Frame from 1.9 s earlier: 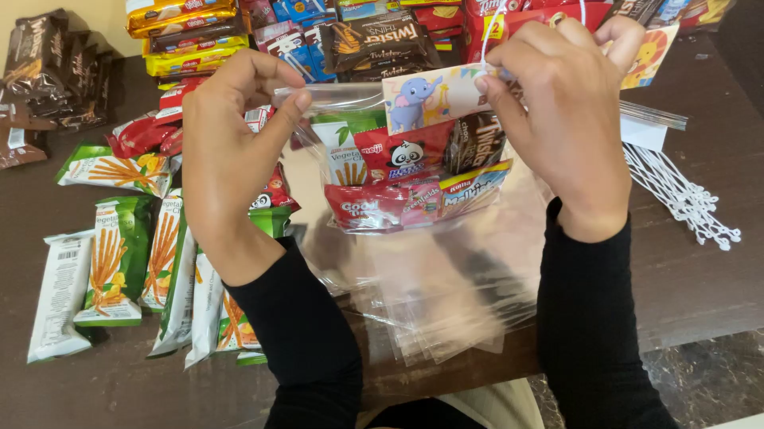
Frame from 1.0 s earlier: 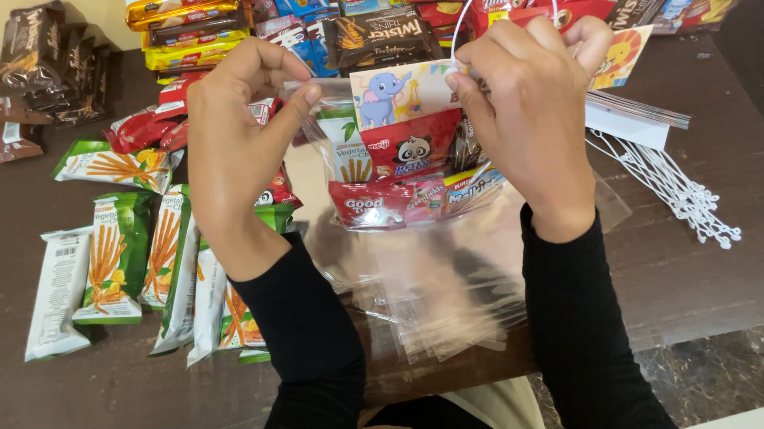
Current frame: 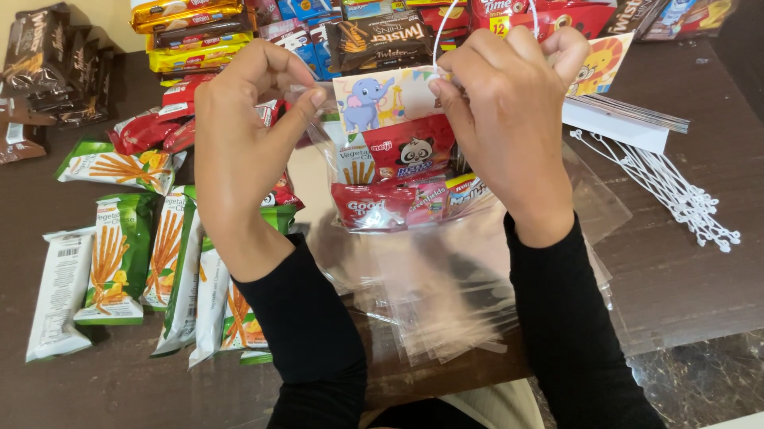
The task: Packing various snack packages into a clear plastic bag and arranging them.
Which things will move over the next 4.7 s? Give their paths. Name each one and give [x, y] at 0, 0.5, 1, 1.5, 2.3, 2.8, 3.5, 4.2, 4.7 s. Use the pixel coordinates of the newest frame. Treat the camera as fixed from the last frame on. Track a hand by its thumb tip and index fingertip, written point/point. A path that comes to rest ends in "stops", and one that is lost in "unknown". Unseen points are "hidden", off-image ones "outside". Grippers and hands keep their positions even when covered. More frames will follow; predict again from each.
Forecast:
Happy Birthday header card with string handle: [482, 83] [476, 84] [474, 83] [465, 85] [450, 87] [440, 88] stops
left hand: [315, 93]/[305, 86] [321, 94]/[300, 69] [300, 100]/[299, 95] [304, 103]/[306, 98] [305, 102]/[288, 89] [298, 106]/[275, 96] [299, 107]/[285, 97] [297, 98]/[267, 99] [309, 107]/[297, 74]
right hand: [439, 78]/[454, 87] [438, 77]/[457, 90] [430, 71]/[451, 91] [424, 75]/[441, 90] [409, 70]/[432, 96] [405, 79]/[419, 95] [402, 76]/[416, 92] [399, 81]/[418, 97] [399, 82]/[417, 99]

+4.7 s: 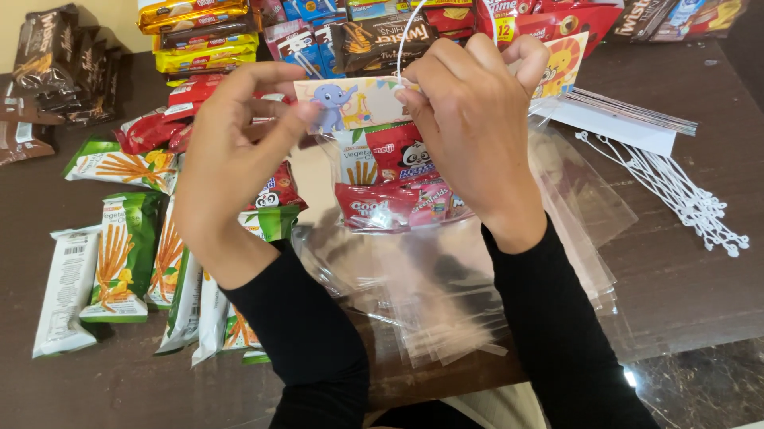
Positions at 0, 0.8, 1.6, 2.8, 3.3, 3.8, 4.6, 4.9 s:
clear plastic bag filled with snacks: [413, 157] [419, 155] [421, 149] [421, 147] [423, 149] [427, 148] [430, 146] [433, 146]
Happy Birthday header card with string handle: [439, 87] [441, 92] [441, 74] [441, 70] [440, 76] stops
left hand: [313, 108]/[301, 75] [342, 101]/[332, 94] [338, 86]/[330, 80] [331, 87]/[346, 39] [325, 96]/[350, 57] [330, 97]/[358, 59] [330, 97]/[361, 55] [340, 92]/[327, 62]
right hand: [403, 83]/[421, 100] [481, 30]/[483, 40] [551, 82]/[546, 60] [572, 70]/[588, 57] [574, 52]/[590, 50] [579, 47]/[596, 42] [574, 35]/[590, 28] [577, 31]/[586, 29]

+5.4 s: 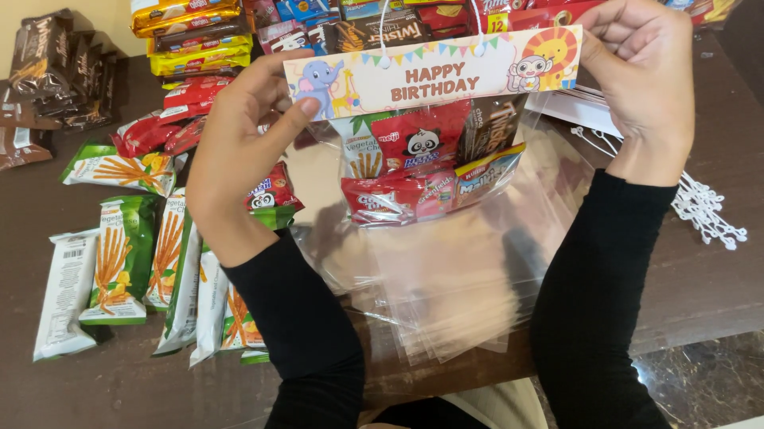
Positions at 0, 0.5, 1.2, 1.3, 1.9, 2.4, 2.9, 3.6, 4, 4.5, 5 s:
left hand: [312, 101]/[309, 63] [296, 106]/[302, 64] [286, 100]/[301, 78] [285, 95]/[300, 83] [297, 83]/[297, 90] [278, 91]/[291, 81] [278, 96]/[314, 89] [275, 97]/[311, 85] [272, 99]/[309, 83] [275, 98]/[309, 88] [291, 89]/[311, 82]
right hand: [568, 26]/[575, 29] [566, 28]/[575, 31] [565, 27]/[571, 30] [567, 24]/[572, 29] [564, 32]/[581, 31] [567, 35]/[577, 44] [564, 41]/[564, 29] [563, 38]/[562, 36] [563, 41]/[562, 35] [569, 46]/[565, 44] [562, 38]/[559, 39]

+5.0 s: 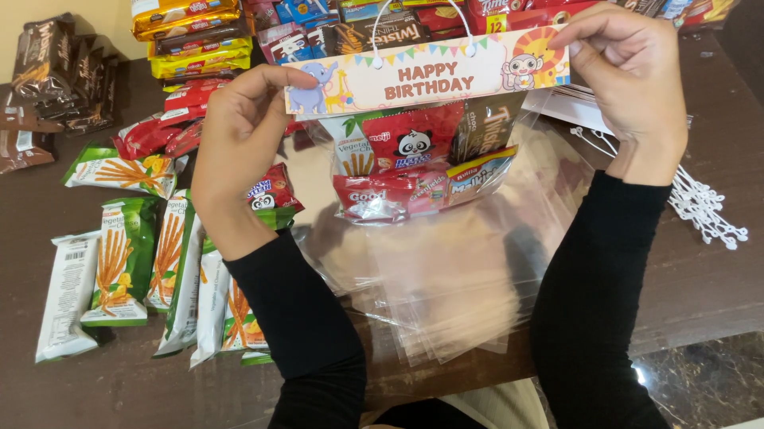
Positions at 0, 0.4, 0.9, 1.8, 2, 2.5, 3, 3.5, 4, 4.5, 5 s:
clear plastic bag filled with snacks: [420, 143] [419, 143] [418, 142] [417, 136] [417, 136] [415, 127] [416, 122] [412, 121] [412, 113] [413, 122] [413, 121]
Happy Birthday header card with string handle: [429, 73] [426, 72] [425, 69] [424, 65] [425, 67] [421, 51] [422, 42] [414, 41] [414, 33] [414, 39] [411, 43]
left hand: [290, 91]/[310, 83] [297, 89]/[312, 83] [315, 99]/[311, 71] [314, 97]/[305, 87] [313, 93]/[306, 87] [313, 69]/[313, 40] [316, 62]/[312, 43] [307, 59]/[302, 51] [304, 51]/[300, 43] [310, 57]/[305, 48] [314, 59]/[307, 58]
right hand: [560, 38]/[557, 39] [560, 37]/[557, 38] [552, 54]/[553, 34] [540, 58]/[549, 21] [542, 59]/[549, 34] [536, 41]/[543, 27] [533, 30]/[535, 24] [527, 34]/[529, 24] [532, 25]/[538, 21] [524, 37]/[530, 26] [512, 41]/[517, 32]

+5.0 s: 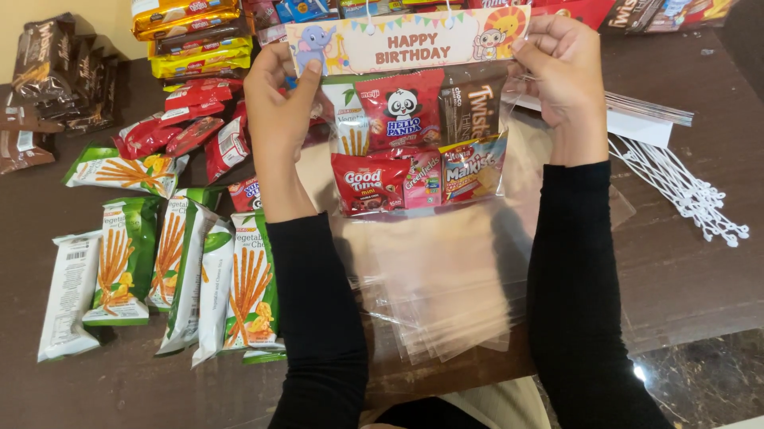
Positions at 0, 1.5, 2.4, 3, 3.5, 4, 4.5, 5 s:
clear plastic bag filled with snacks: [413, 120] [509, 94] outside outside outside outside outside outside
Happy Birthday header card with string handle: [411, 42] [501, 10] outside outside outside outside outside outside
left hand: [314, 58]/[307, 57] [381, 26]/[380, 23] outside outside outside outside outside outside
right hand: [512, 40]/[517, 31] [615, 16]/[623, 4] outside outside outside outside outside outside

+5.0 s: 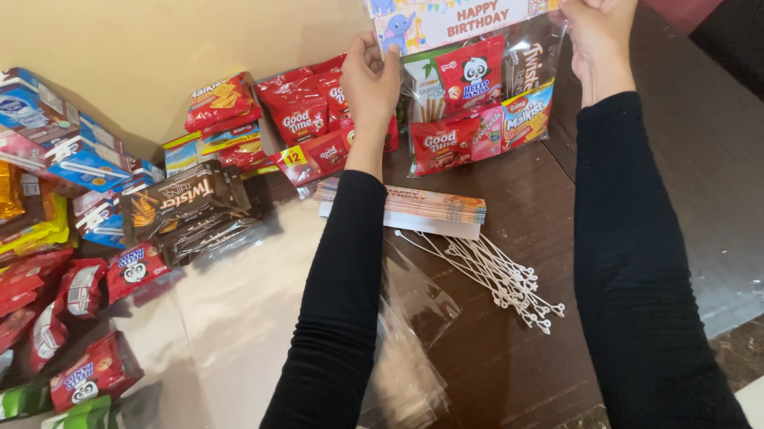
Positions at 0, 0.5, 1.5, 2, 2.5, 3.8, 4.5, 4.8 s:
clear plastic bag filled with snacks: [477, 87] [480, 89] [461, 113] stops
left hand: [392, 45]/[385, 45] [395, 48]/[388, 46] [379, 69]/[365, 46] [337, 147]/[323, 122] [311, 208]/[292, 184] [302, 305]/[280, 255] [284, 253]/[275, 231] [283, 268]/[268, 240]
right hand: [558, 4]/outside [561, 1]/outside [589, 17]/[590, 4] [515, 107]/[524, 90] [434, 167]/[445, 146] [358, 272]/[357, 252] [376, 278]/[389, 263] [367, 282]/[381, 267]

